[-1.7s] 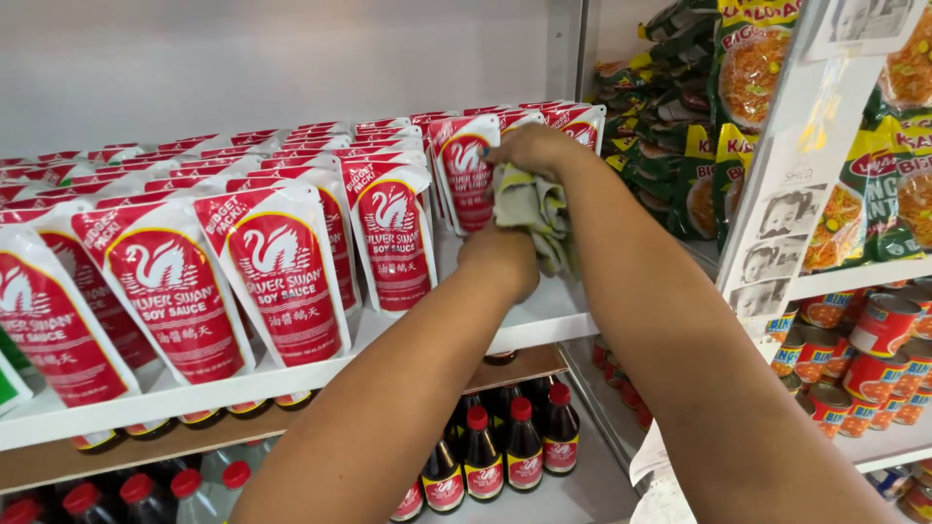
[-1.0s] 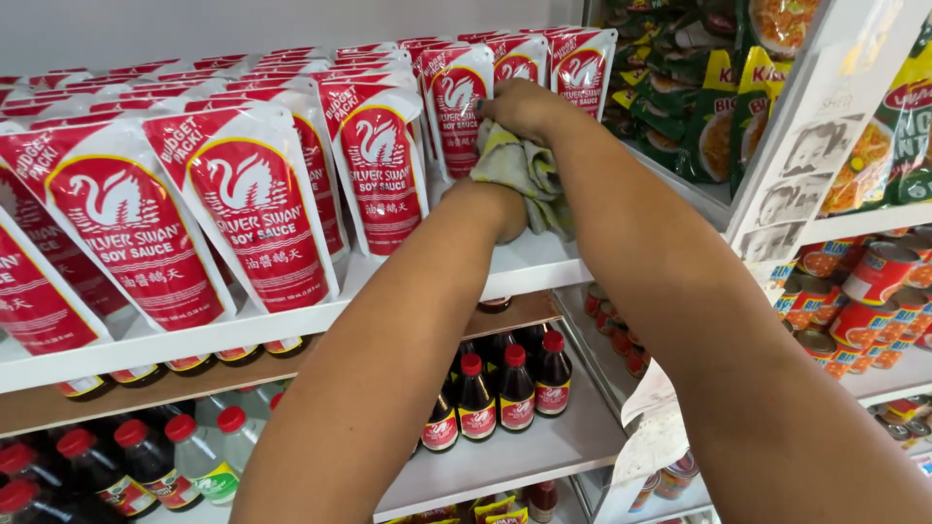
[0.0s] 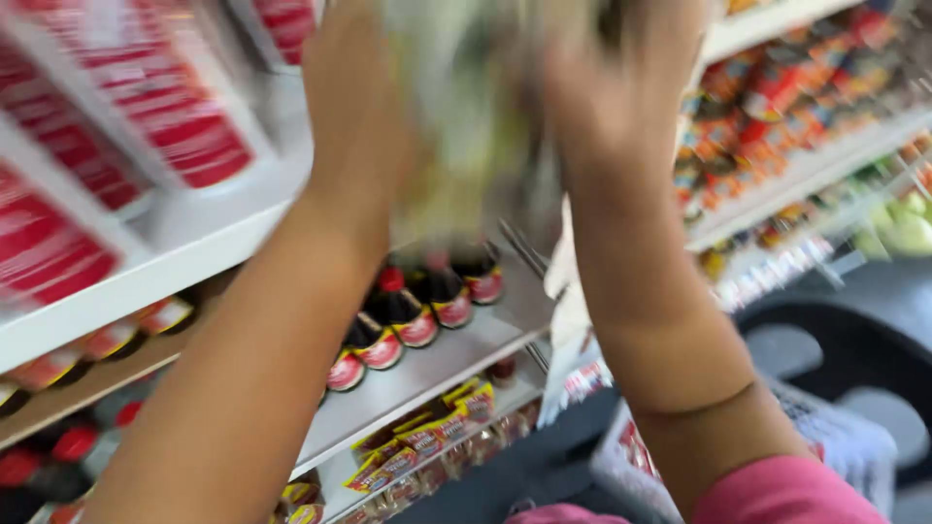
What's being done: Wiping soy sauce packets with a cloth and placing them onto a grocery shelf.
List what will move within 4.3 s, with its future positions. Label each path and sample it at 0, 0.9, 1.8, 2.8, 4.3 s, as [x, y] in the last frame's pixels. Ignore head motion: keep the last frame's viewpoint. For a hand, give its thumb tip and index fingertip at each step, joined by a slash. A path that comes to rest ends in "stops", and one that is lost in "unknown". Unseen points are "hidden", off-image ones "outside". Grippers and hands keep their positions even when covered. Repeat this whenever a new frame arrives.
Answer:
grey and yellow striped cloth: [463, 116] [711, 460] [738, 472] [778, 381] [797, 383]
red and white soy sauce pouch: hidden hidden [708, 456] [731, 438] [750, 428]
left hand: [542, 127]/[517, 67] [637, 461]/[669, 438] [657, 410]/[646, 403] [724, 452]/[725, 404] [744, 412]/[748, 409]
right hand: [538, 216]/[640, 44] [713, 459]/[730, 441] [739, 467]/[715, 437] [786, 411]/[770, 369] [855, 398]/[838, 379]

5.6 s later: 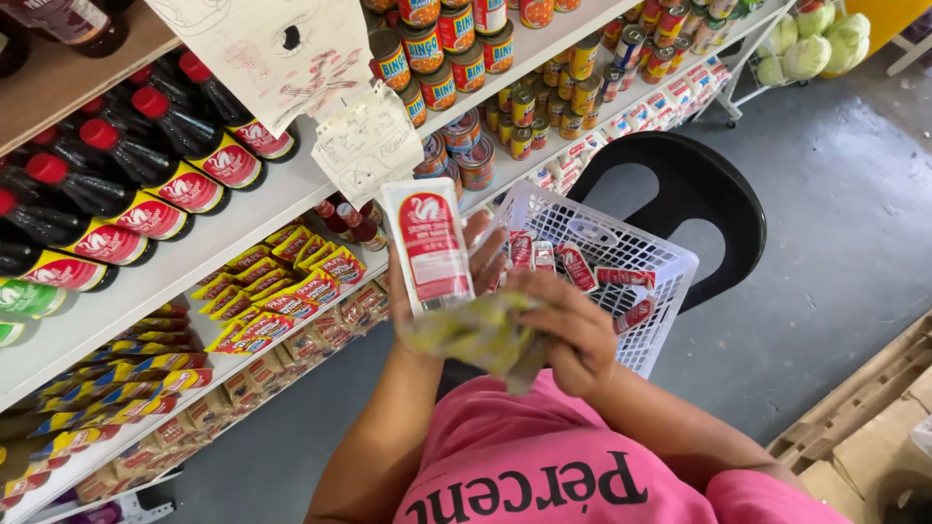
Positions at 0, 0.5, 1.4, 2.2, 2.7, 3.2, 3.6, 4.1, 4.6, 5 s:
grey and yellow striped cloth: [481, 335] [447, 369] [462, 364] outside outside outside outside [325, 169] [509, 340] [612, 300]
red and white soy sauce pouch: [431, 247] [421, 242] [374, 262] outside outside outside outside outside hidden hidden
left hand: [387, 236]/[458, 210] [367, 236]/[437, 200] [352, 317]/[247, 282] outside outside outside outside [188, 155]/[187, 106] [472, 323]/[473, 315] [484, 333]/[483, 316]
right hand: [545, 331]/[508, 318] [485, 348]/[453, 337] [424, 339]/[400, 273] outside outside outside outside [320, 98]/[314, 97] [519, 326]/[525, 312] [623, 302]/[627, 299]

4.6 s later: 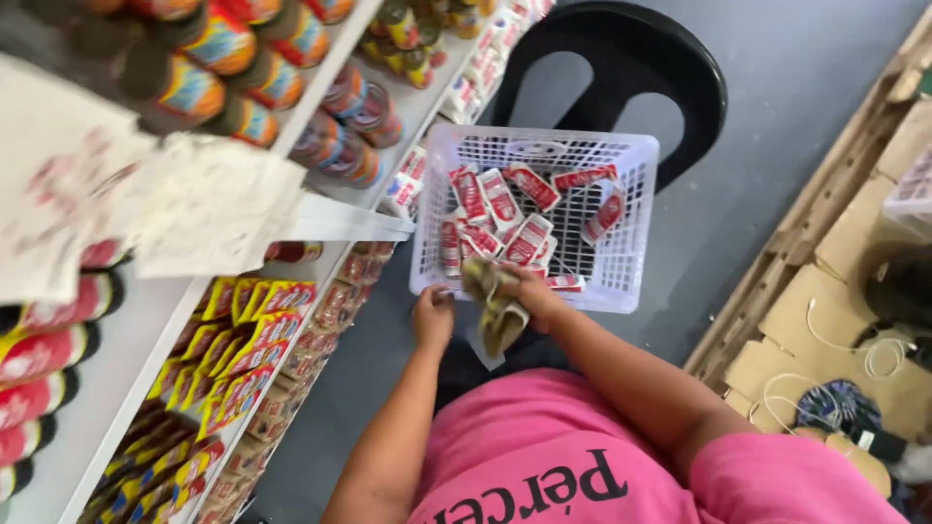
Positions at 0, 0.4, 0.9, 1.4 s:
grey and yellow striped cloth: [494, 303] [575, 203] [504, 200] [484, 234]
red and white soy sauce pouch: hidden hidden [503, 226] [476, 210]
left hand: [449, 300]/[446, 289] [465, 301]/[456, 284] [463, 290]/[455, 272] [445, 258]/[462, 254]
right hand: [497, 286]/[496, 266] [587, 202]/[589, 195] [517, 206]/[520, 189] [500, 238]/[507, 235]

